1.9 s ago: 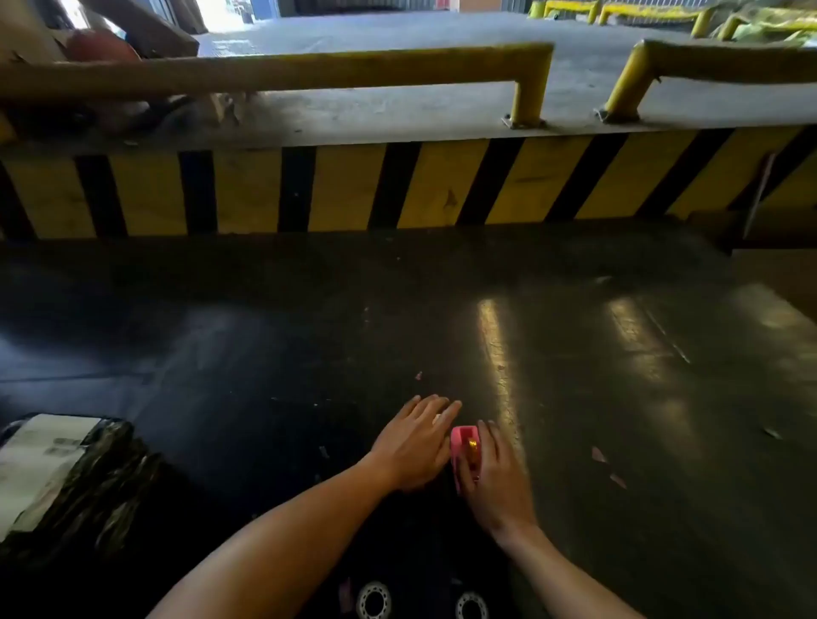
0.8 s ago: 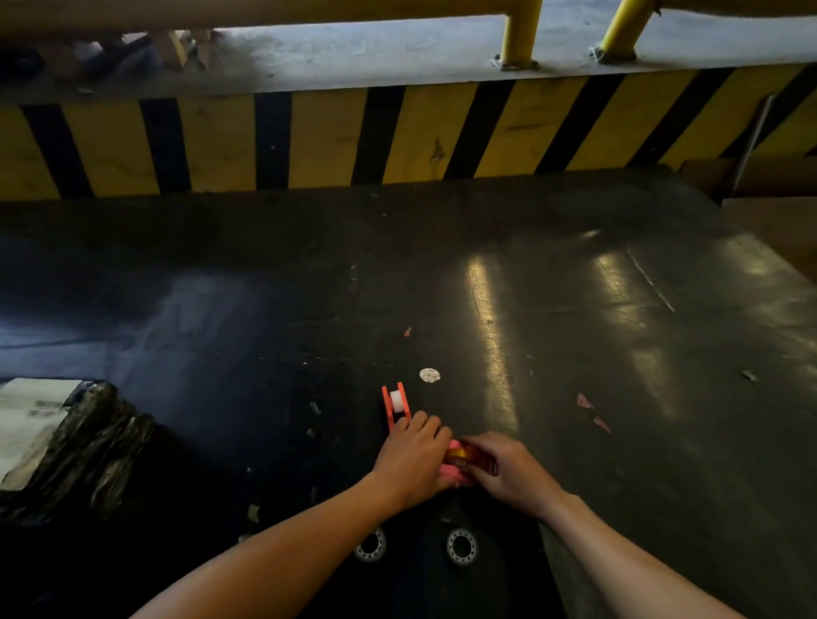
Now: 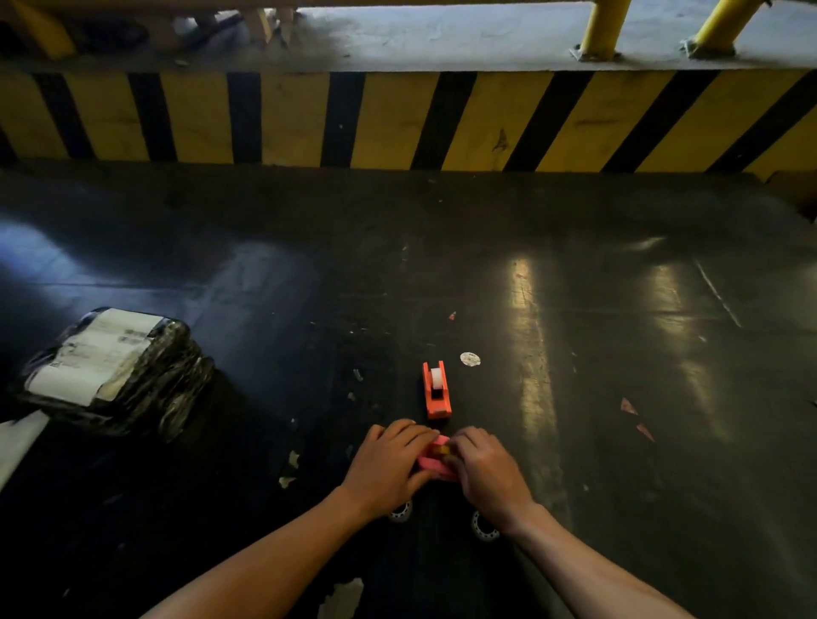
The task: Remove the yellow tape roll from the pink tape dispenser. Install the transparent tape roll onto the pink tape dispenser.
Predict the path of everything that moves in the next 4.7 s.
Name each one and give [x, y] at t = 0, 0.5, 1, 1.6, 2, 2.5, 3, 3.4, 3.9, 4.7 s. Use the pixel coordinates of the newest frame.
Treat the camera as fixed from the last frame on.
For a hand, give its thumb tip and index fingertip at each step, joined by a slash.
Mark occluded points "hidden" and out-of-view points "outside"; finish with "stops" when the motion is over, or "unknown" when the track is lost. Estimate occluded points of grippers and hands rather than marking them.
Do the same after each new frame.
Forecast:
yellow tape roll: [442, 449] [447, 444] [453, 427] [455, 433] [517, 447] [525, 452] stops
clear plastic spool hub: hidden hidden hidden [443, 431] [437, 427] [432, 432] [423, 436] [442, 400] [442, 401] [445, 410]
transparent tape roll: [485, 525] [485, 525] [485, 525] [485, 525] [485, 525] [485, 524] [473, 475] [457, 398] [450, 401] [446, 409]
left hand: [439, 468]/[438, 427] [442, 464]/[440, 423] [439, 457]/[431, 413] [446, 439]/[448, 417] [439, 434]/[437, 415] [437, 440]/[435, 422] [431, 439]/[430, 424] [438, 409]/[435, 390] [436, 411]/[436, 388] [445, 420]/[433, 392]
right hand: [449, 459]/[448, 447] [449, 457]/[449, 442] [451, 432]/[454, 427] [455, 422]/[446, 431] [518, 453]/[521, 452] [466, 482]/[483, 478] [459, 475]/[453, 459] [457, 412]/[456, 387] [448, 415]/[445, 389] [456, 406]/[457, 397]

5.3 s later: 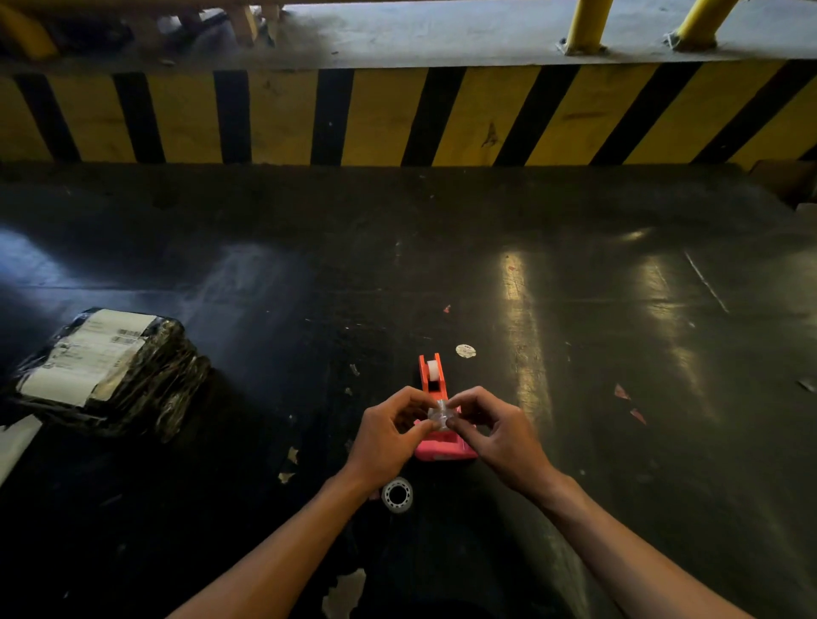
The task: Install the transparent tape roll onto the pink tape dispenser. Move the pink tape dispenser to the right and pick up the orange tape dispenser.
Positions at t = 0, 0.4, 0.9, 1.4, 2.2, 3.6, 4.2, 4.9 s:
pink tape dispenser: [446, 444] [446, 444] [443, 437] [440, 437] [441, 439] [446, 439] [438, 438] [465, 365]
transparent tape roll: [442, 415] [444, 419] [440, 428] [435, 430] [437, 434] [442, 434] [433, 433] [479, 362]
orange tape dispenser: [433, 379] [433, 379] [433, 379] [433, 379] [433, 379] [433, 379] [433, 379] [425, 351]
orange dispenser side panel: [424, 376] [424, 376] [424, 376] [424, 376] [424, 376] [424, 376] [424, 376] [418, 353]
white tape roll: [433, 370] [433, 370] [433, 370] [433, 370] [433, 370] [433, 370] [433, 370] [425, 343]
left hand: [440, 422]/[441, 401] [446, 428]/[450, 409] [442, 455]/[434, 405] [433, 450]/[421, 408] [433, 436]/[438, 415] [434, 437]/[436, 420] [366, 439]/[356, 407] [368, 441]/[358, 413]
right hand: [445, 422]/[444, 405] [451, 425]/[451, 415] [445, 433]/[446, 426] [443, 436]/[438, 428] [444, 429]/[441, 414] [477, 480]/[479, 444] [446, 468]/[427, 413] [454, 374]/[478, 343]

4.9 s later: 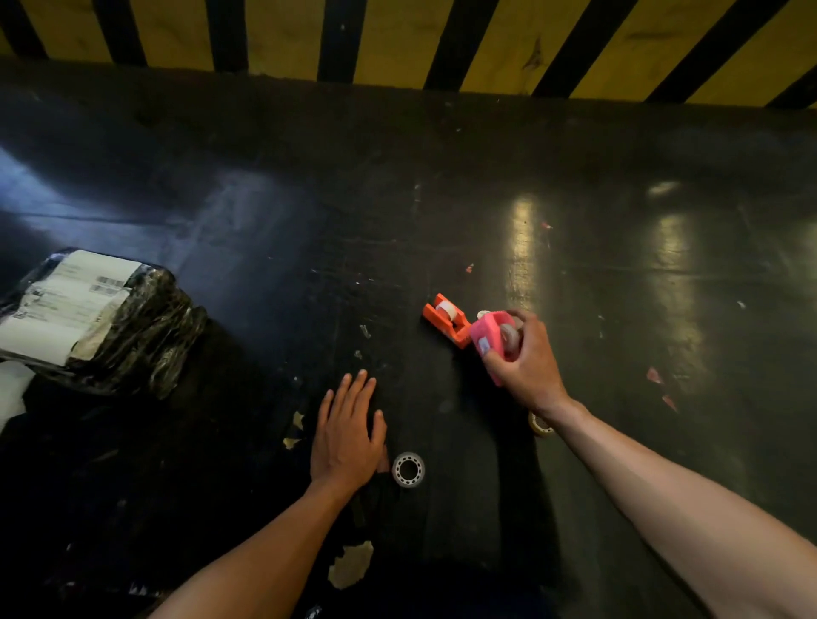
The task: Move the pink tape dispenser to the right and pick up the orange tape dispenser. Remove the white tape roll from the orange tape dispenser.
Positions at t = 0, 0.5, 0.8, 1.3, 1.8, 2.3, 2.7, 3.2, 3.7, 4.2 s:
pink tape dispenser: [494, 342] [506, 344] [506, 349] [507, 357] stops
orange tape dispenser: [448, 322] [460, 326] [458, 328] [405, 367] [416, 392] [441, 418] [466, 425] [451, 422] [468, 413] [476, 418]
orange dispenser side panel: [443, 327] [459, 327] [456, 330] [403, 368] [409, 404] [433, 439] [373, 416] [369, 462] stops
white tape roll: [447, 310] [451, 312] [449, 315] [402, 353] [414, 377] [442, 401] [460, 408] [441, 404] [392, 410] [391, 411]
left hand: [378, 410]/[368, 379] [378, 410]/[368, 377] [378, 410]/[369, 378] [374, 398]/[373, 386] [405, 376]/[420, 385] [426, 392]/[442, 404] [382, 409]/[361, 385] [438, 391]/[441, 398] [400, 414]/[405, 389] [418, 486]/[430, 447]
right hand: [479, 349]/[506, 314] [485, 352]/[523, 325] [470, 346]/[478, 309] [409, 379]/[410, 358] [444, 400]/[445, 376] [447, 411]/[447, 376] [462, 418]/[466, 383] [448, 419]/[461, 376] [466, 413]/[477, 378] [474, 416]/[483, 387]

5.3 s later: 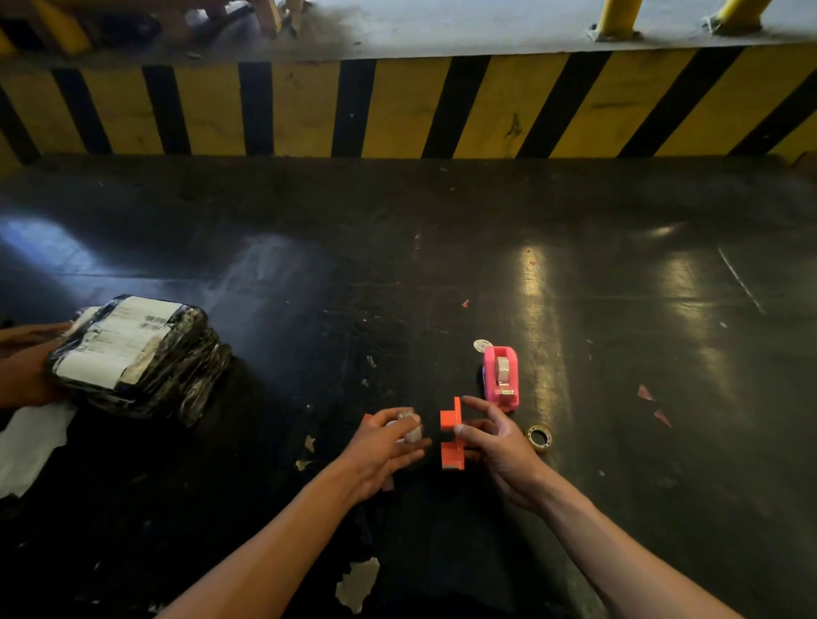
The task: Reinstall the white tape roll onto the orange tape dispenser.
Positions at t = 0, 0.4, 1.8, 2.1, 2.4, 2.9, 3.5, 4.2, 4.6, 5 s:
transparent tape roll: [410, 428] [418, 413] [443, 434] [450, 431] [448, 434] [438, 425] [435, 431] [424, 423] [437, 467] [432, 474]
orange tape dispenser: [453, 434] [444, 435] [442, 449] [451, 447] [447, 451] [433, 440] [435, 447] [431, 433] [446, 473] [444, 478]
orange dispenser side panel: [365, 425] [365, 425] [365, 425] [368, 429] [369, 435] [412, 437] [420, 446] [420, 438] [437, 484] [437, 490]
left hand: [419, 418]/[414, 411] [421, 404]/[418, 409] [433, 413]/[440, 409] [377, 427]/[377, 396] [377, 438]/[380, 409] [422, 425]/[422, 396] [421, 429]/[427, 409] [419, 424]/[408, 409] [428, 472]/[438, 443] [441, 493]/[438, 444]
right hand: [451, 431]/[457, 401] [441, 428]/[449, 398] [443, 436]/[443, 411] [455, 433]/[452, 410] [452, 435]/[449, 413] [440, 426]/[438, 402] [436, 425]/[434, 404] [430, 458]/[432, 416] [454, 494]/[439, 447] [451, 471]/[447, 431]

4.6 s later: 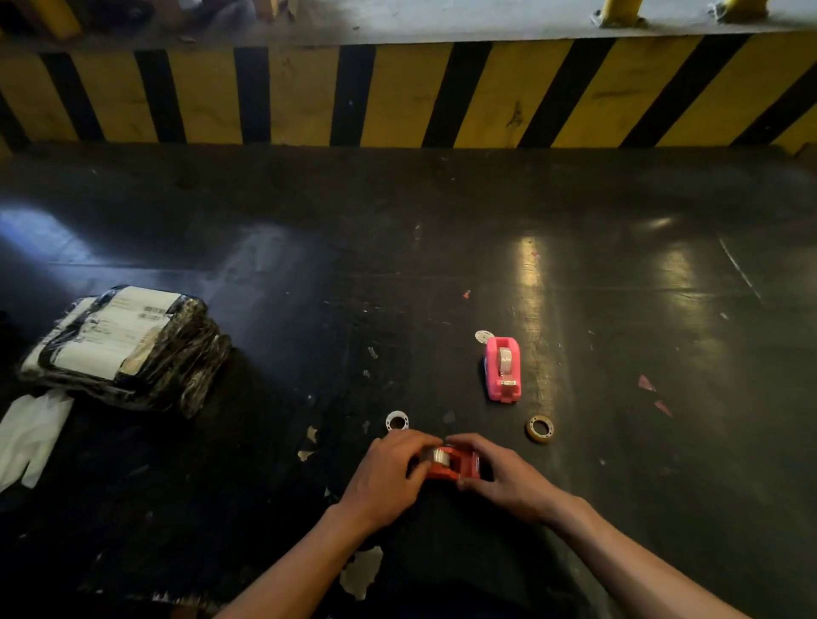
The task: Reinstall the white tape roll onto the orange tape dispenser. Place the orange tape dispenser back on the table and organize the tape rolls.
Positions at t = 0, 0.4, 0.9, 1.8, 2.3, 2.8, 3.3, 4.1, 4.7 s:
transparent tape roll: [440, 457] [436, 464] [434, 463] [435, 464] [435, 464] [435, 465] [431, 465] [450, 351] [448, 352]
orange tape dispenser: [449, 463] [447, 468] [440, 472] [448, 469] [448, 468] [448, 469] [443, 469] [449, 363] [448, 363]
orange dispenser side panel: [446, 473] [443, 478] [438, 479] [446, 478] [446, 479] [445, 478] [439, 481] [440, 365] [439, 362]
left hand: [431, 462]/[441, 433] [444, 483]/[441, 435] [445, 486]/[439, 453] [442, 487]/[441, 449] [441, 487]/[440, 451] [443, 487]/[441, 451] [366, 463]/[368, 423] [369, 439]/[352, 407] [385, 434]/[367, 394]
right hand: [458, 483]/[442, 437] [454, 461]/[450, 422] [446, 451]/[441, 438] [491, 455]/[490, 444] [494, 457]/[496, 448] [478, 464]/[475, 454] [441, 462]/[434, 417] [427, 362]/[464, 345] [511, 385]/[516, 391]

